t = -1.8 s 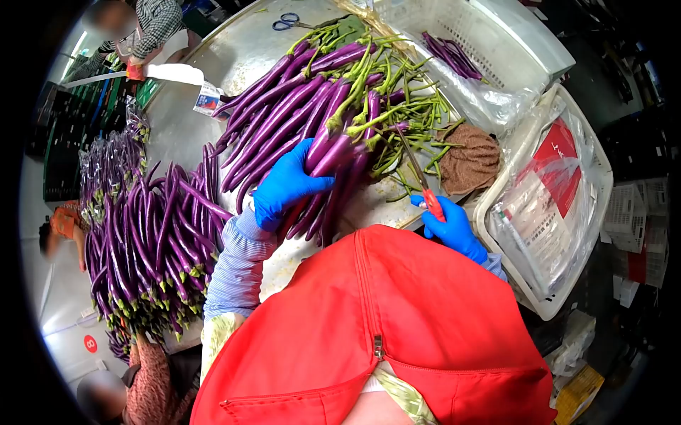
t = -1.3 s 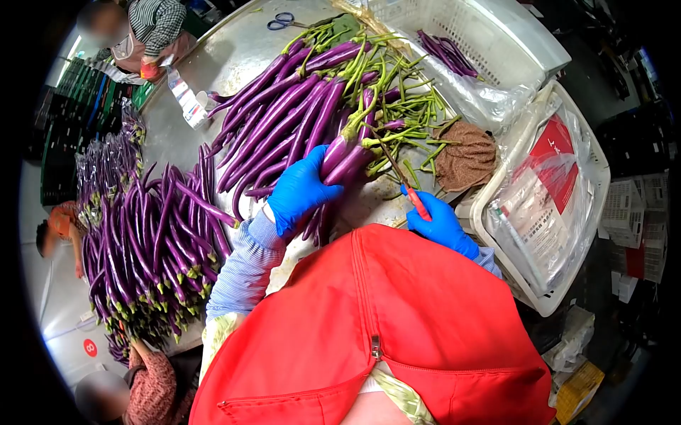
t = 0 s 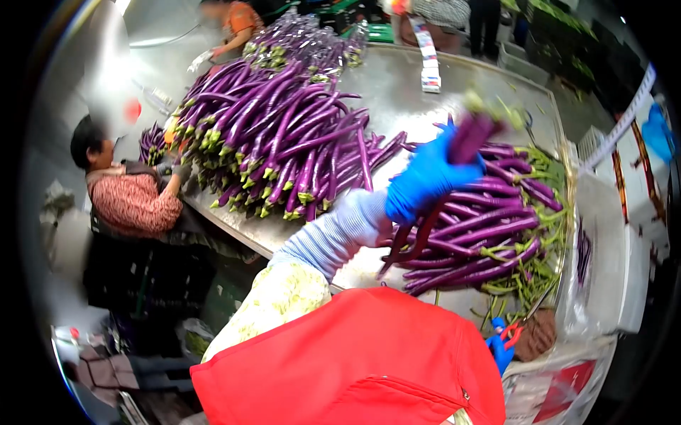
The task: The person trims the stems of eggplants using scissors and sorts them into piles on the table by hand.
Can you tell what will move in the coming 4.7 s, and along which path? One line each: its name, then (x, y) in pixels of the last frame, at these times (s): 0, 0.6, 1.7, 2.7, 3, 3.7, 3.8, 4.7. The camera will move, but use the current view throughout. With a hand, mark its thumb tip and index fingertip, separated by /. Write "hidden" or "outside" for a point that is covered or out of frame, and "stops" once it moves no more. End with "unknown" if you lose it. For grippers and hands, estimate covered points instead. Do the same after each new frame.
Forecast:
red-handled scissors: (521, 324) (510, 302) (525, 318) (517, 320) (513, 317) (520, 310) (527, 306) (573, 282)
bunch of purple eggplants: (442, 181) (224, 98) hidden hidden hidden hidden hidden hidden
bunch of purple eggplants: hidden hidden hidden (490, 234) (475, 220) (483, 237) (481, 241) (493, 286)
left hand: (475, 173)/(477, 145) (237, 110)/(222, 102) (386, 175)/(397, 156) (503, 242)/(507, 217) (492, 220)/(491, 203) (505, 239)/(510, 217) (500, 245)/(509, 223) (502, 299)/(510, 292)
right hand: (493, 337)/(500, 325) (486, 317)/(492, 305) (497, 324)/(505, 314) (488, 330)/(497, 319) (486, 328)/(495, 315) (489, 318)/(505, 307) (498, 315)/(508, 301) (550, 290)/(565, 272)

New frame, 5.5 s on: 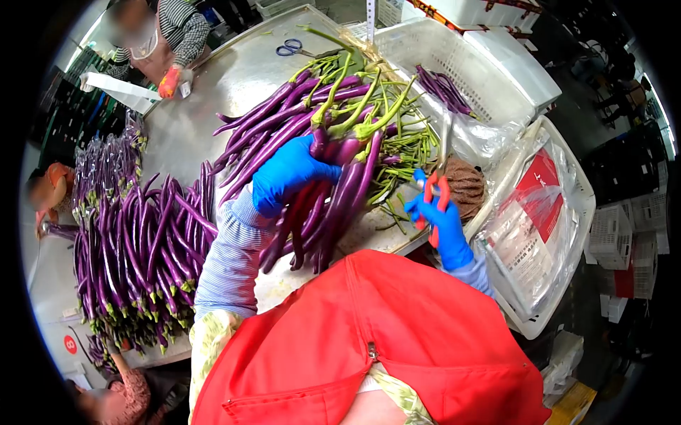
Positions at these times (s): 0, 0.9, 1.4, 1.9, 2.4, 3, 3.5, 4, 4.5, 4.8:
red-handled scissors: (441, 173) (402, 207) (405, 230) (399, 238) (410, 224) (398, 219) (428, 183) (386, 190) (372, 197) (377, 190)
bunch of purple eggplants: (311, 189) (319, 206) (311, 230) (315, 234) (319, 230) (328, 229) (232, 185) (56, 250) (74, 281) (82, 275)
left hand: (342, 175)/(344, 150) (339, 202)/(341, 179) (340, 237)/(348, 216) (347, 238)/(358, 222) (349, 230)/(356, 216) (351, 234)/(352, 223) (189, 180)/(185, 152) (46, 278)/(53, 285) (62, 299)/(66, 289) (70, 339)/(71, 334)
right hand: (422, 201)/(422, 179) (402, 238)/(400, 217) (414, 258)/(405, 237) (403, 261)/(393, 243) (409, 252)/(406, 235) (408, 247)/(399, 225) (420, 221)/(415, 201) (373, 218)/(372, 194) (365, 228)/(366, 202) (374, 226)/(376, 202)

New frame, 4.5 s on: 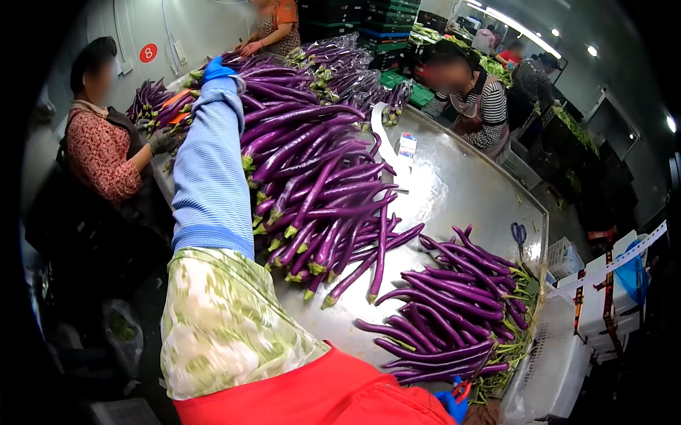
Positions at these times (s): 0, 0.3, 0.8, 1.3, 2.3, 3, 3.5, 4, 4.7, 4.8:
red-handled scissors: (468, 384) (471, 382) (473, 398) outside (470, 384) (472, 378) (487, 389) (493, 387) (487, 389) (494, 393)
bunch of purple eggplants: (243, 74) (254, 87) hidden hidden hidden hidden hidden hidden hidden hidden
bunch of purple eggplants: (495, 376) (495, 376) (495, 376) (495, 376) (483, 385) (486, 387) (490, 392) (495, 394) (484, 405) (489, 405)
left hand: (215, 53)/(227, 60) (168, 71)/(174, 71) (422, 325)/(433, 309) (455, 380)/(483, 356) (462, 378)/(485, 346) (484, 384)/(485, 375) (476, 384)/(480, 376) (480, 399)/(491, 378) (470, 420)/(482, 394) (466, 412)/(477, 389)
right hand: (447, 392)/(459, 380) (448, 395)/(458, 383) (448, 405)/(461, 393) outside/(444, 423) (453, 387)/(451, 383) (453, 387)/(464, 373) (470, 389)/(471, 383) (477, 389)/(476, 382) (470, 391)/(467, 388) (479, 398)/(474, 395)

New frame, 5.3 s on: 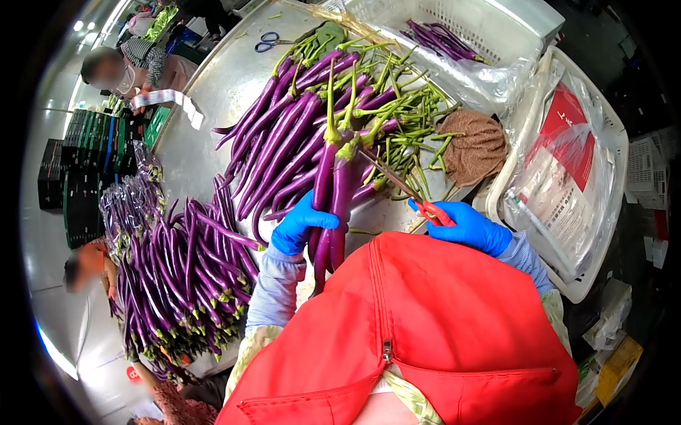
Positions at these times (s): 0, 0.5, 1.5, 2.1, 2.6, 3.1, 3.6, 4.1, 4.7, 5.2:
red-handled scissors: (415, 199) (412, 194) (431, 174) (435, 152) (445, 169) (437, 183) (452, 181) (441, 174) (442, 176) (436, 172)
bunch of purple eggplants: (331, 207) (341, 206) (349, 203) (365, 210) (340, 210) (345, 219) (347, 219) (356, 220) stops
left hand: (337, 222)/(344, 189) (349, 219)/(356, 187) (355, 214)/(360, 176) (370, 226)/(381, 188) (340, 227)/(356, 190) (342, 238)/(365, 206) (344, 243)/(367, 203) (351, 248)/(375, 200) (358, 236)/(378, 204) (365, 241)/(383, 204)
right hand: (430, 229)/(418, 212) (425, 224)/(415, 210) (432, 205)/(424, 194) (405, 184)/(412, 163) (442, 204)/(436, 179) (446, 213)/(443, 194) (466, 209)/(456, 187) (457, 204)/(447, 187) (463, 202)/(448, 168) (455, 199)/(443, 167)

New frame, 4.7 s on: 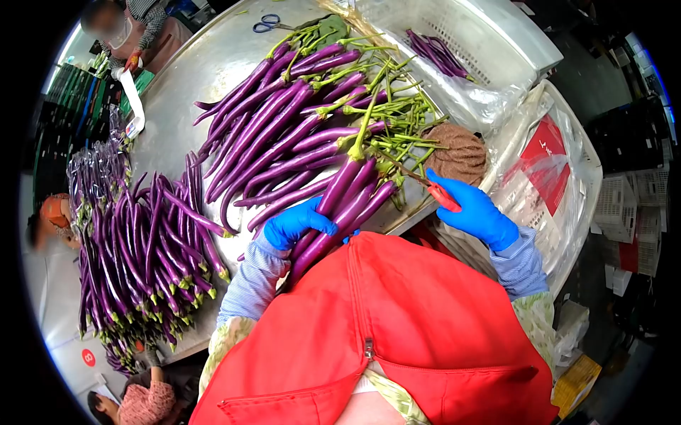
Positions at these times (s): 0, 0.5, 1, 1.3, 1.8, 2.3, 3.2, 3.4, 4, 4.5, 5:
red-handled scissors: (426, 184) (421, 179) (442, 170) (415, 158) (379, 163) (374, 158) (364, 183) (358, 186) (365, 182) (355, 183) hidden
bunch of purple eggplants: (337, 215) (340, 217) (291, 234) (135, 241) (75, 295) (82, 282) hidden hidden hidden hidden hidden
left hand: (339, 232)/(359, 202) (344, 239)/(364, 203) (320, 230)/(340, 189) (135, 218)/(138, 183) (59, 300)/(64, 301) (93, 271)/(85, 274) outside/(162, 421) outside/(139, 415) outside/(111, 400) outside/(121, 405) (124, 423)/(99, 384)
right hand: (443, 211)/(432, 176) (437, 207)/(428, 175) (436, 195)/(430, 168) (411, 194)/(405, 170) (370, 194)/(374, 186) (371, 192)/(372, 168) (367, 215)/(367, 194) (361, 216)/(359, 198) (367, 215)/(366, 204) (361, 217)/(360, 204) (376, 207)/(376, 192)

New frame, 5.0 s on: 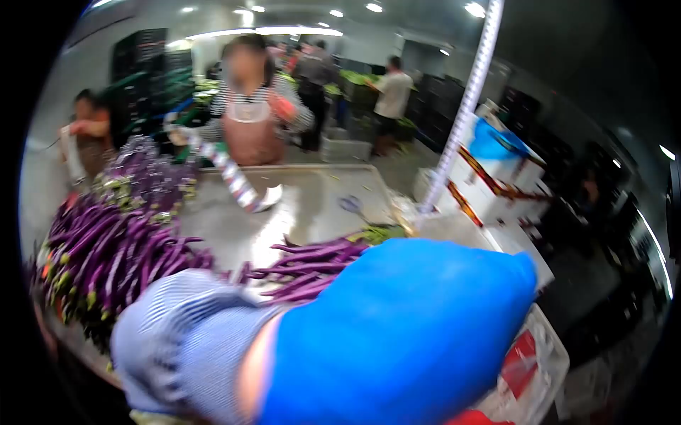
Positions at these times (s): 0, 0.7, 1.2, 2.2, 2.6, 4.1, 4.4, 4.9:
left hand: (437, 389)/(439, 368) (430, 411)/(455, 384) (435, 409)/(479, 373) outside outside outside outside outside
right hand: (389, 379)/(390, 370) (390, 379)/(392, 368) (395, 380)/(398, 369) (373, 373)/(369, 373) (366, 371)/(364, 359) (369, 381)/(372, 364) stops

